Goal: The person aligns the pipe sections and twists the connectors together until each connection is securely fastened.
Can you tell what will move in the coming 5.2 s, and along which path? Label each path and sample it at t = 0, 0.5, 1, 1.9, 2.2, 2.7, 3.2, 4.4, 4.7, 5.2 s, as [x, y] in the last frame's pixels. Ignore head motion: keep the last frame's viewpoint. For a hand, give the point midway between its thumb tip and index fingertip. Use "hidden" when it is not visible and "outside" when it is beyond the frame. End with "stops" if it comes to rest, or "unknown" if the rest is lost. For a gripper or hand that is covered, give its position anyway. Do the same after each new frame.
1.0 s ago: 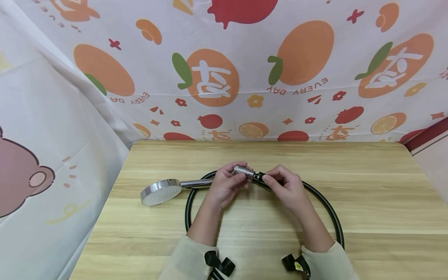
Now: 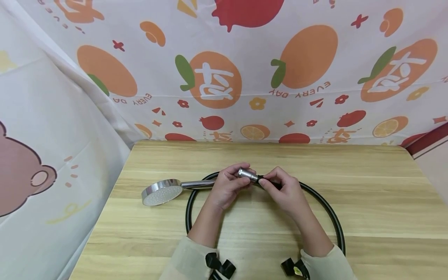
silver metal connector: [248, 175] [249, 175] [252, 181] [251, 183] [252, 185] [254, 184] [253, 183] [249, 181] [250, 180] [250, 175]
left hand: [238, 172] [241, 173] [246, 183] [246, 186] [247, 188] [251, 185] [251, 186] [243, 180] [238, 180] [238, 172]
right hand: [250, 182] [251, 181] [254, 183] [257, 184] [258, 184] [263, 184] [262, 184] [251, 188] [252, 186] [253, 183]

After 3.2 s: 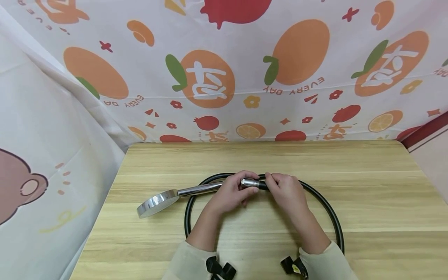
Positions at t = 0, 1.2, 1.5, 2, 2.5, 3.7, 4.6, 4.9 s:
left hand: [248, 185] [239, 180] [235, 180] [235, 172] [235, 175] stops
right hand: [259, 184] [248, 188] [249, 186] stops

